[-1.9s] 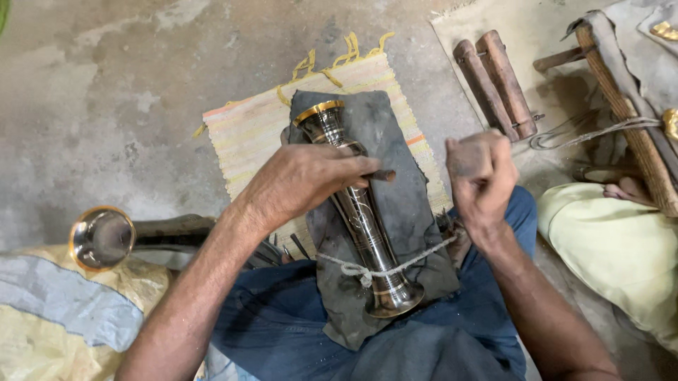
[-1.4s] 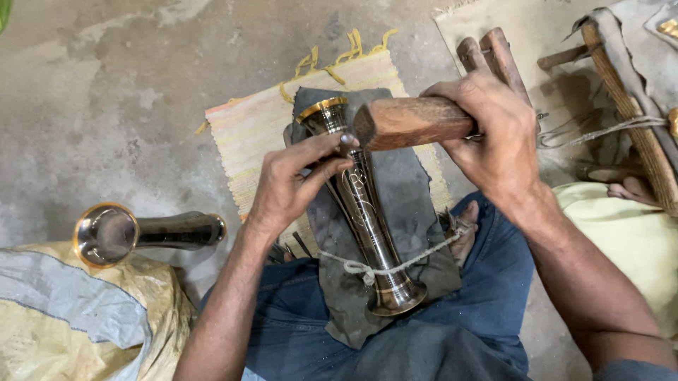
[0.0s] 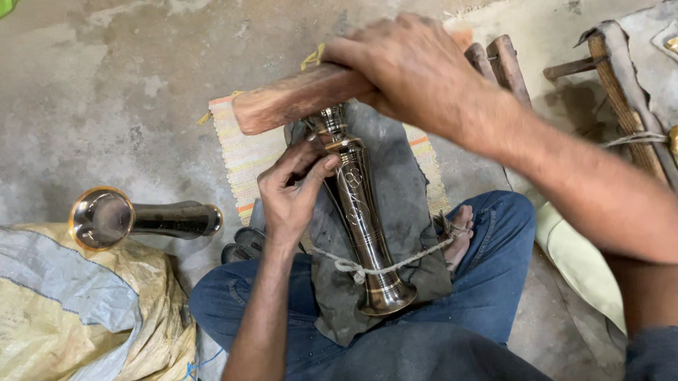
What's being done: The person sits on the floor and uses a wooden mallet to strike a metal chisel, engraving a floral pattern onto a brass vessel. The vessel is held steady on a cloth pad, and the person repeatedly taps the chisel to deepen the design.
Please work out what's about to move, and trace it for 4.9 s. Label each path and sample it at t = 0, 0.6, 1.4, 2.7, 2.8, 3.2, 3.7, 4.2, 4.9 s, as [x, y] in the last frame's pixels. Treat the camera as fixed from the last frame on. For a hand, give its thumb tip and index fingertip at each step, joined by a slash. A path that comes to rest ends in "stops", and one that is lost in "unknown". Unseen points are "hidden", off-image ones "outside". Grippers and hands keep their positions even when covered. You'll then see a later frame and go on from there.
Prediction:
wooden mallet: [344, 81] [453, 149] [431, 120] [313, 90] [317, 93] [399, 92] [435, 159] [367, 90] [301, 99]
small metal chisel: [321, 148] [366, 164] [341, 164] [295, 167] [303, 160] [328, 151] [354, 178] [306, 161] [288, 176]
left hand: [329, 159]/[316, 133] [356, 178]/[366, 152] [342, 176]/[338, 152] [305, 171]/[296, 158] [313, 167]/[301, 147] [334, 170]/[329, 148] [335, 188]/[344, 164] [315, 168]/[307, 151] [302, 173]/[292, 164]
right hand: [359, 87]/[338, 57] [459, 146]/[462, 131] [431, 116]/[430, 99] [317, 89]/[288, 78] [321, 97]/[303, 78] [404, 105]/[410, 82] [433, 147]/[440, 132] [374, 89]/[364, 74] [307, 94]/[285, 84]

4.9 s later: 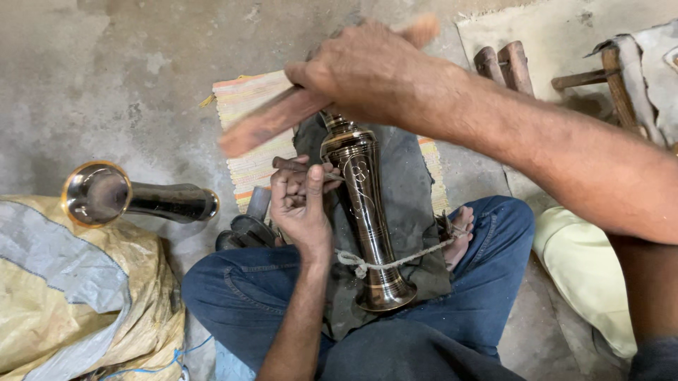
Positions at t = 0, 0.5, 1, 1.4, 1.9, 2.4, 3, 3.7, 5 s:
wooden mallet: [326, 90] [414, 96] [446, 140] [414, 98] [318, 83] [315, 94] [438, 122] [365, 79] [348, 84]
small metal chisel: [304, 168] [329, 155] [362, 161] [327, 161] [303, 166] [309, 167] [357, 154] [318, 158] [323, 161]
left hand: [320, 167]/[308, 156] [342, 161]/[334, 145] [353, 177]/[354, 150] [337, 164]/[333, 143] [314, 169]/[305, 155] [320, 168]/[307, 150] [358, 173]/[357, 149] [334, 167]/[325, 148] [338, 168]/[327, 150]
right hand: [333, 85]/[312, 73] [408, 95]/[408, 73] [456, 145]/[459, 125] [410, 100]/[412, 79] [330, 74]/[316, 68] [320, 89]/[300, 77] [444, 125]/[448, 104] [381, 91]/[377, 59] [369, 101]/[363, 65]

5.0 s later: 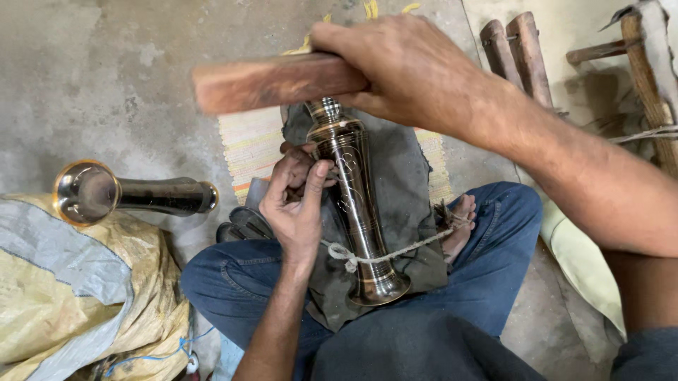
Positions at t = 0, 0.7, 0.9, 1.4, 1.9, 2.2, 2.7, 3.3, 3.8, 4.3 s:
wooden mallet: [323, 76] [434, 125] [434, 151] [363, 98] [350, 103] [365, 91] [410, 93] [365, 72] [348, 74] [365, 80]
small metal chisel: [307, 158] [351, 160] [358, 171] [265, 105] [293, 119] [311, 140] [316, 149] [306, 158] [300, 159] [305, 160]
dark engraved brass vase: [353, 190] [353, 190] [353, 190] [341, 188] [331, 179] [325, 185] stops
left hand: [322, 164]/[312, 146] [350, 173]/[348, 145] [353, 185]/[359, 158] [265, 105]/[259, 86] [308, 127]/[294, 109] [331, 151]/[309, 119] [337, 153]/[324, 132] [319, 160]/[292, 146] [315, 163]/[286, 149] [318, 165]/[291, 164]
right hand: [348, 93]/[337, 56] [441, 117]/[446, 101] [444, 146]/[447, 126] [349, 151]/[358, 96] [353, 144]/[356, 108] [388, 116]/[387, 84] [413, 97]/[413, 71] [362, 70]/[346, 56] [364, 73]/[341, 44] [373, 81]/[354, 51]

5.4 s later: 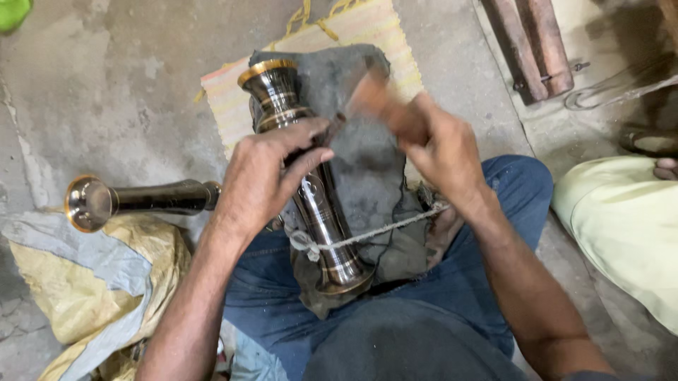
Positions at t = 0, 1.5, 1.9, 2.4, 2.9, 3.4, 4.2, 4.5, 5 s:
wooden mallet: [394, 112] [332, 81] [383, 111] [417, 131] [358, 77] [356, 106] [298, 102] [321, 103] [366, 99]
small metal chisel: [326, 133] [289, 162] [313, 143] [352, 146] [308, 154] [291, 175] [249, 161] [287, 170] [302, 163]
dark engraved brass vase: [307, 182] [307, 182] [307, 182] [307, 182] [307, 182] [307, 182] [325, 196] [321, 190] [321, 190]
left hand: [329, 158]/[324, 123] [301, 167]/[278, 153] [327, 154]/[309, 123] [349, 163]/[350, 133] [320, 165]/[302, 138] [303, 177]/[282, 173] [256, 163]/[245, 150] [300, 180]/[284, 159] [315, 174]/[301, 149]
right hand: [399, 140]/[408, 119] [342, 78]/[328, 47] [400, 121]/[397, 92] [402, 153]/[419, 145] [387, 103]/[391, 70] [347, 98]/[329, 75] [299, 152]/[321, 90] [352, 119]/[339, 84] [380, 115]/[373, 83]

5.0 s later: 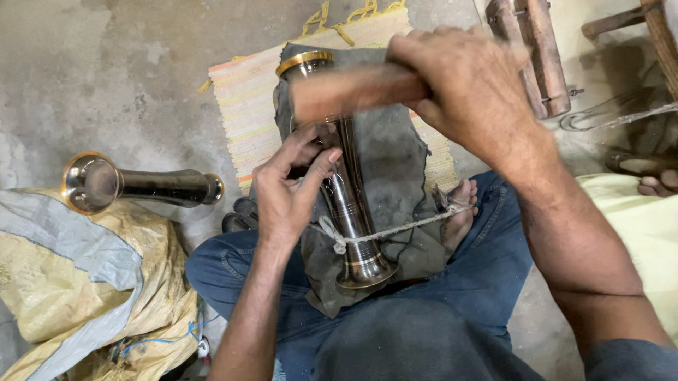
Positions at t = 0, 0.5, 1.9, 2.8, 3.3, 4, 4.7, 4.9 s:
wooden mallet: [397, 83] [426, 135] [335, 80] [445, 108] [457, 176] [463, 186] [422, 129] [451, 132]
small metal chisel: [321, 143] [361, 145] [304, 153] [372, 133] [389, 168] [388, 187] [357, 153] [366, 150]
left hand: [334, 155]/[320, 130] [361, 164]/[365, 130] [321, 163]/[304, 147] [373, 159]/[370, 127] [376, 184]/[390, 160] [370, 197]/[389, 180] [359, 176]/[361, 146] [365, 175]/[370, 146]
right hand: [407, 100]/[408, 66] [438, 136]/[441, 127] [340, 82]/[322, 48] [432, 129]/[448, 107] [431, 144]/[447, 146] [451, 148]/[461, 154] [425, 145]/[429, 113] [438, 142]/[453, 123]

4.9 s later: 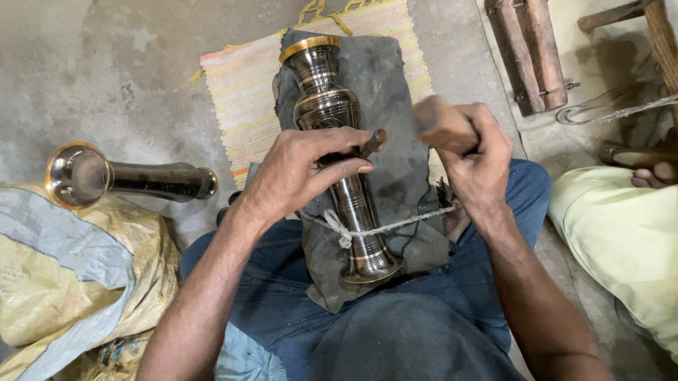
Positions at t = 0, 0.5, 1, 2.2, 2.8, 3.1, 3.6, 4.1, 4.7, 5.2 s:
wooden mallet: [450, 127] [442, 121] [393, 82] [444, 73] [444, 174] [489, 188] [448, 198] [398, 291] [433, 163] [445, 116]
small metal chisel: [368, 146] [363, 147] [315, 147] [351, 142] [388, 176] [393, 190] [388, 199] [315, 238] [357, 141] [386, 129]
left hand: [367, 172]/[371, 142] [364, 171]/[363, 140] [327, 158]/[313, 141] [361, 165]/[345, 137] [379, 191]/[389, 166] [379, 201]/[392, 182] [370, 201]/[389, 190] [328, 235]/[324, 220] [364, 159]/[354, 126] [383, 153]/[383, 124]
right hand: [437, 137]/[452, 119] [448, 132]/[448, 116] [393, 92]/[380, 55] [415, 112]/[434, 78] [437, 143]/[455, 141] [446, 149]/[462, 155] [443, 157]/[459, 160] [409, 285]/[400, 257] [426, 192]/[443, 167] [424, 135]/[438, 120]

